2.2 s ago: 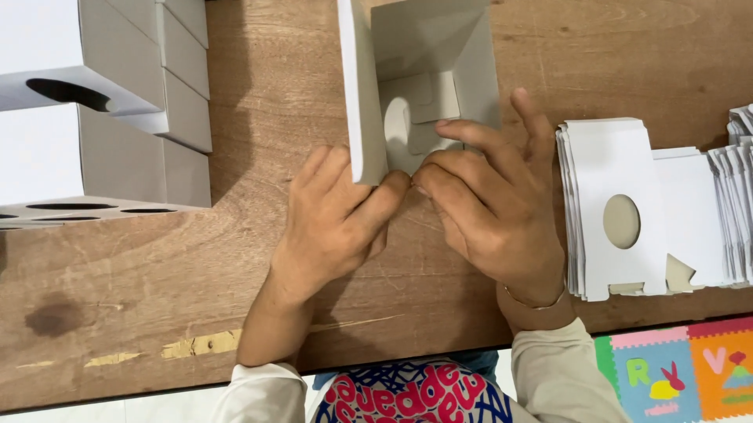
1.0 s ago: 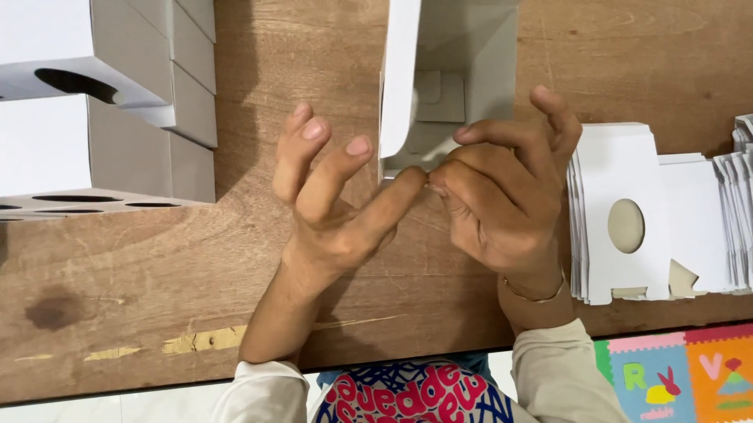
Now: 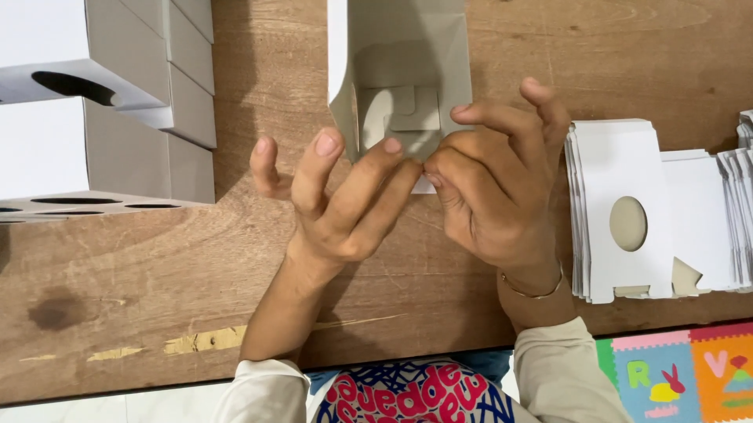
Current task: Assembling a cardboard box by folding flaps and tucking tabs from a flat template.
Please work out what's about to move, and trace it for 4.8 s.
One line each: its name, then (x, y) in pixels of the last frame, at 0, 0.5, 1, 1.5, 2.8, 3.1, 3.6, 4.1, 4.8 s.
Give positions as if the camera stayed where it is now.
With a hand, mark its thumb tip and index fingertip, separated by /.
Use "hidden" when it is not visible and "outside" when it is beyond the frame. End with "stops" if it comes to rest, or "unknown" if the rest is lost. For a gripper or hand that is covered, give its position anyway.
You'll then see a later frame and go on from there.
white cardboard box with oval window: (402, 100) (386, 88) (374, 86) (384, 82) (385, 93) (402, 88) (427, 94) (444, 89) (399, 77)
left hand: (413, 146)/(415, 157) (394, 143)/(392, 156) (435, 178)/(439, 196) (392, 144)/(404, 157) (392, 144)/(396, 165) (366, 131)/(378, 152) (370, 129)/(385, 151) (389, 142)/(396, 166) (318, 117)/(349, 141)
right hand: (435, 158)/(433, 165) (449, 153)/(445, 156) (426, 165)/(430, 157) (426, 159)/(427, 157) (412, 163)/(415, 162) (453, 151)/(450, 160) (460, 148)/(455, 154) (432, 149)/(425, 161) (456, 134)/(455, 138)

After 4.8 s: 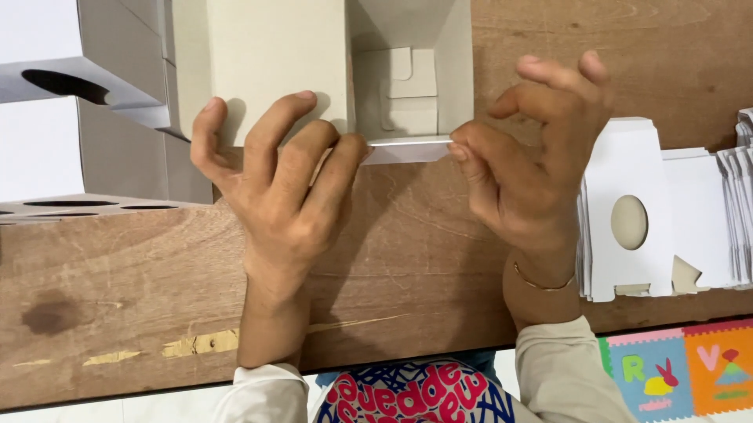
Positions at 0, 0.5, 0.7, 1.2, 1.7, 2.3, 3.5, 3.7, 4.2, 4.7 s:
white cardboard box with oval window: (407, 76) (414, 76) (399, 82) (423, 76) (454, 64) (431, 100) (423, 208) (430, 181) (409, 86) (405, 92)
left hand: (324, 118)/(355, 142) (328, 121)/(359, 134) (412, 130)/(396, 139) (319, 114)/(361, 135) (397, 164)/(353, 135) (436, 188)/(334, 78) (355, 271)/(343, 112) (373, 217)/(339, 89) (416, 145)/(408, 138) (389, 134)/(389, 171)
right hand: (465, 136)/(462, 139) (478, 132)/(465, 141) (448, 142)/(446, 149) (475, 135)/(475, 139) (503, 115)/(503, 112) (423, 189)/(430, 174) (487, 264)/(476, 196) (465, 253)/(484, 173) (427, 152)/(460, 136) (437, 163)/(459, 152)

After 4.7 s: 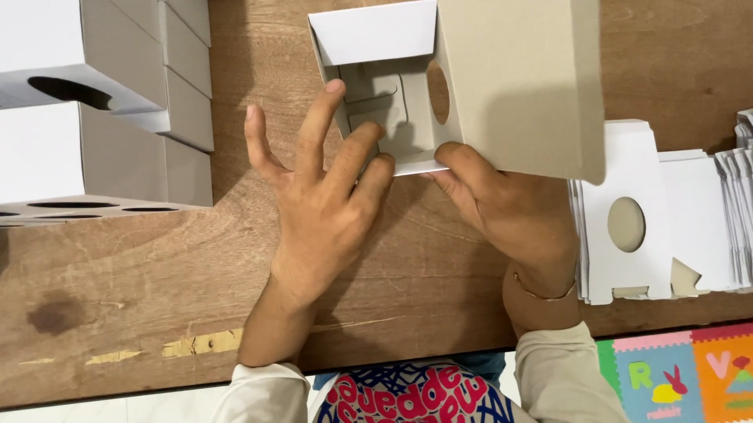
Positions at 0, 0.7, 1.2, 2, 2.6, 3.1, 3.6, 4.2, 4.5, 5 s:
white cardboard box with oval window: (395, 94) (378, 98) (376, 105) (379, 103) (394, 105) (388, 104) (403, 92) (424, 93) (402, 88) (396, 82)
left hand: (379, 135)/(379, 172) (418, 181)/(407, 174) (398, 162)/(400, 163) (409, 160)/(405, 162) (406, 162)/(403, 162) (401, 167)/(400, 165) (391, 165)/(394, 167) (385, 163)/(387, 169) (366, 156)/(367, 160) (360, 142)/(354, 146)
right hand: (428, 164)/(449, 153) (447, 156)/(431, 164) (434, 146)/(436, 158) (440, 155)/(435, 158) (439, 157)/(443, 161) (428, 162)/(421, 155) (430, 153)/(429, 151) (432, 145)/(436, 160) (471, 131)/(463, 125) (469, 131)/(449, 144)

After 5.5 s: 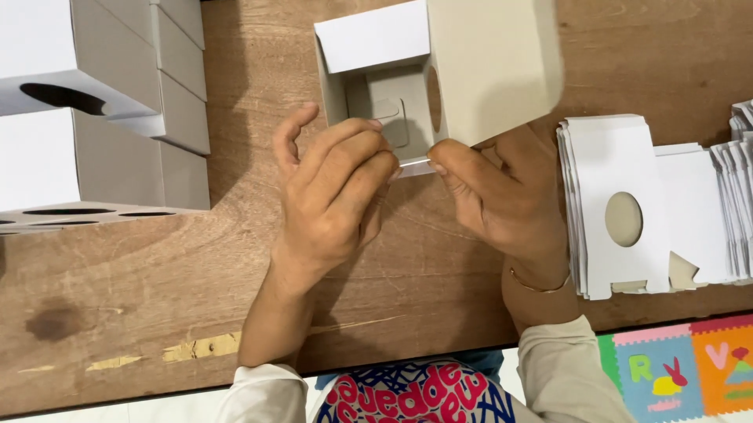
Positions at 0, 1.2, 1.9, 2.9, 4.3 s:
white cardboard box with oval window: (388, 92) (404, 96) (412, 90) (410, 210) (417, 193)
left hand: (392, 160)/(391, 164) (381, 163)/(377, 169) (357, 155)/(364, 166) (374, 155)/(310, 78) (378, 157)/(370, 136)
right hand: (441, 146)/(435, 156) (451, 158)/(447, 168) (463, 154)/(464, 156) (466, 142)/(534, 79) (448, 143)/(452, 137)

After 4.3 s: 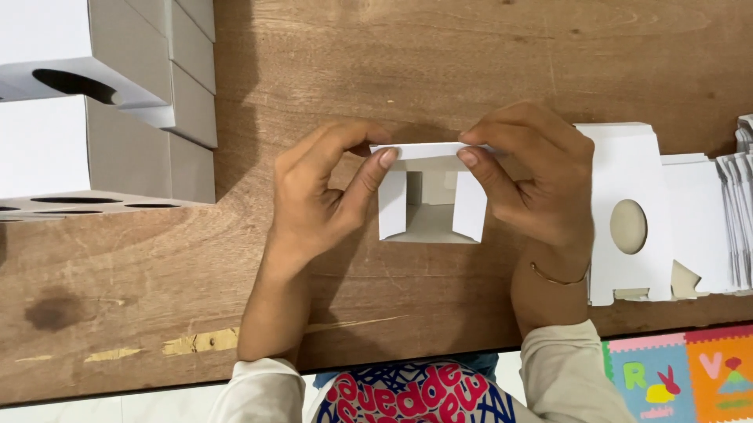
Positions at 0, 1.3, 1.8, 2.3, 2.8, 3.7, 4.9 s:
white cardboard box with oval window: (431, 192) (446, 193) (408, 188) (412, 189) (424, 183) (430, 192) (409, 187)
left hand: (394, 154)/(386, 133) (394, 150)/(389, 140) (403, 151)/(403, 148) (420, 165)/(420, 157) (426, 165)/(425, 157) (427, 174)/(432, 170) (400, 174)/(423, 169)
right hand: (464, 143)/(467, 137) (478, 128)/(493, 119) (448, 140)/(449, 145) (434, 154)/(442, 162) (439, 152)/(438, 153) (451, 155)/(448, 169) (438, 165)/(444, 176)

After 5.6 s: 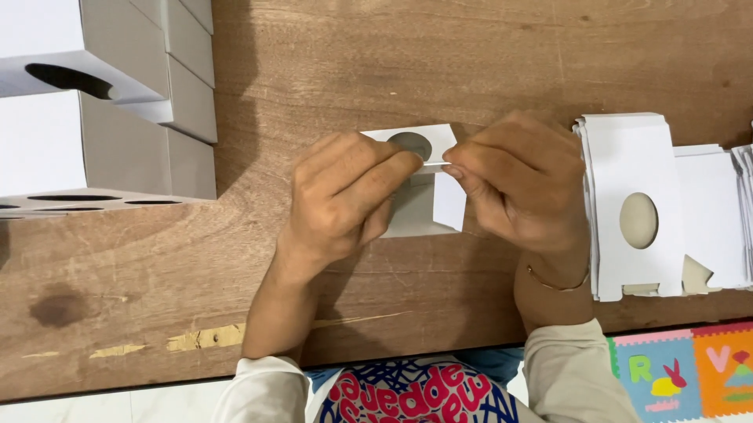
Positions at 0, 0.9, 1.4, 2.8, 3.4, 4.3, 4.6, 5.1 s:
white cardboard box with oval window: (414, 183) (404, 202) (406, 193) (427, 192) (423, 174) (423, 124) (419, 117) (418, 115)
left hand: (386, 168)/(414, 162) (412, 151)/(422, 159) (414, 153)/(422, 158) (382, 150)/(385, 153) (369, 126)/(374, 134) (382, 110)/(386, 101) (371, 130)/(385, 111) (379, 143)/(386, 115)
right hand: (452, 155)/(457, 166) (435, 153)/(441, 163) (439, 150)/(443, 167) (480, 139)/(484, 159) (478, 123)/(479, 139) (464, 100)/(457, 105) (453, 116)/(450, 114) (448, 121)/(447, 119)

